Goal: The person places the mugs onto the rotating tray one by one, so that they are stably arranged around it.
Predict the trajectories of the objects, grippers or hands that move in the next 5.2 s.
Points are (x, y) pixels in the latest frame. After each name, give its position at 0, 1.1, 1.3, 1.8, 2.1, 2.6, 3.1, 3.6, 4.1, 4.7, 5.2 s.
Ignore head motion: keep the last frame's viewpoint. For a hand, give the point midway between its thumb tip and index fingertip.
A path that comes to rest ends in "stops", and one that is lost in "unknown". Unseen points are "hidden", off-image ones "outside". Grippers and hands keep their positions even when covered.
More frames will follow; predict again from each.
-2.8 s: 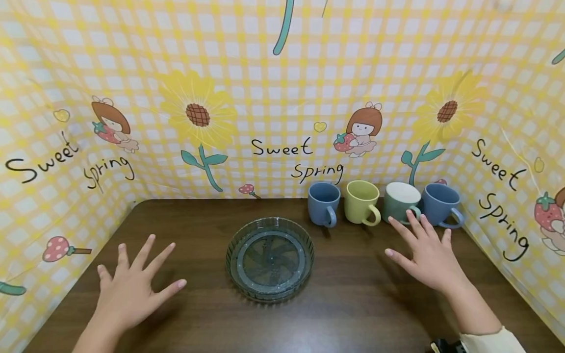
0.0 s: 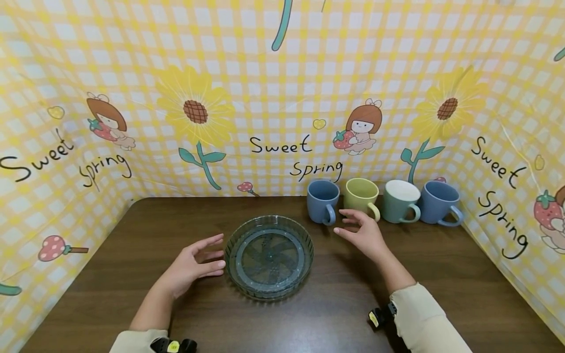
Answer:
blue mug: (323, 202) (323, 202) (324, 202) (324, 201) (324, 201) (324, 200) (323, 201) (323, 200) (321, 200) (317, 200) (312, 201)

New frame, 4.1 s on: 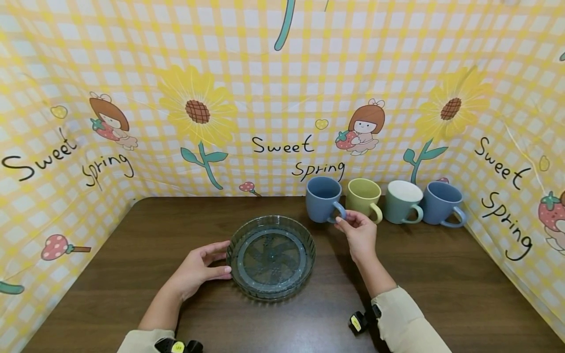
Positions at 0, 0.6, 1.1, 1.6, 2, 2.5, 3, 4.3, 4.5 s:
blue mug: (323, 200) (319, 200) (314, 201) (308, 203) (303, 206) (295, 210) (287, 215) (281, 222) (282, 222)
right hand: (329, 215) (326, 216) (322, 217) (318, 218) (315, 220) (309, 223) (302, 226) (297, 229) (298, 229)

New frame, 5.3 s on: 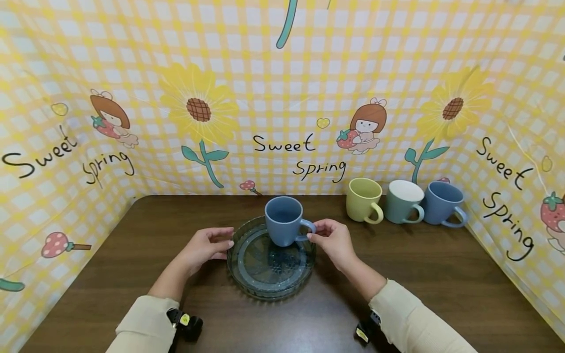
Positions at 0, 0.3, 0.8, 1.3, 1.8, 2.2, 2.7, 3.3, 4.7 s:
left hand: (226, 235) (229, 232) (227, 237) (227, 240) (226, 244) (225, 245) (226, 249) stops
right hand: (299, 231) (299, 230) (306, 226) (312, 224) (320, 223) (328, 222) (341, 220) (354, 217) (368, 213)

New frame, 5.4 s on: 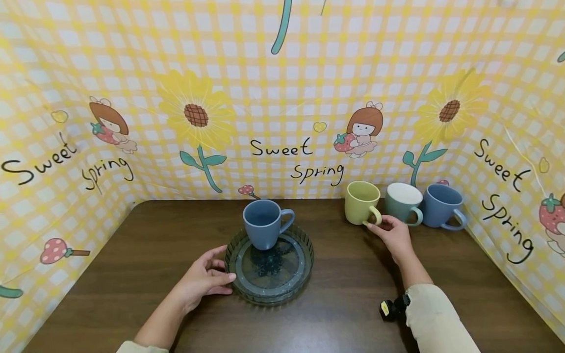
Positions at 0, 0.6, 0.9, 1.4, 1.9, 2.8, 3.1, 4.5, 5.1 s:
yellow-green mug: (362, 203) (362, 204) (362, 203) (362, 203) (363, 205) (361, 205) (358, 204) (349, 205) (346, 206)
left hand: (224, 258) (219, 249) (220, 245) (221, 243) (221, 244) (222, 245) (222, 245) (223, 250) (223, 252)
right hand: (361, 221) (360, 224) (360, 223) (363, 220) (364, 221) (363, 222) (360, 221) (354, 226) (351, 228)

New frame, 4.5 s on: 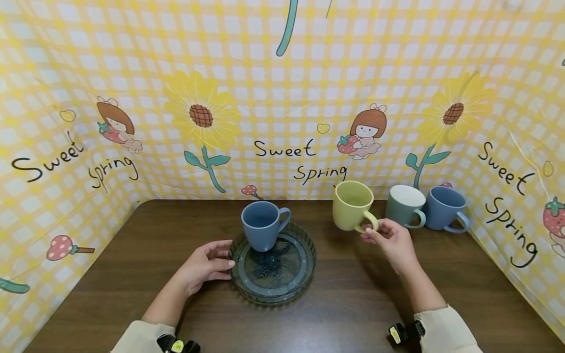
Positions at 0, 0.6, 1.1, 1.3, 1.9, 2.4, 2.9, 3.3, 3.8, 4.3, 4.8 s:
yellow-green mug: (352, 206) (349, 207) (343, 207) (340, 207) (327, 210) (315, 213) (304, 218) (298, 221) (293, 227) (290, 226) (287, 223)
right hand: (356, 228) (354, 229) (350, 230) (348, 231) (336, 234) (324, 235) (315, 237) (309, 239) (302, 244) (302, 244) (300, 240)

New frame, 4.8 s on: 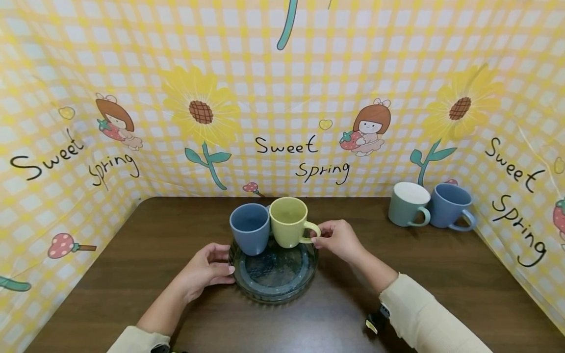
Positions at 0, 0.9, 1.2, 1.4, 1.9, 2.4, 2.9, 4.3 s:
left hand: (225, 257) (223, 244) (225, 241) (225, 241) (226, 241) (225, 243) (224, 245) (224, 248)
right hand: (302, 238) (309, 234) (315, 234) (319, 234) (329, 234) (339, 234) (349, 232) (384, 230)

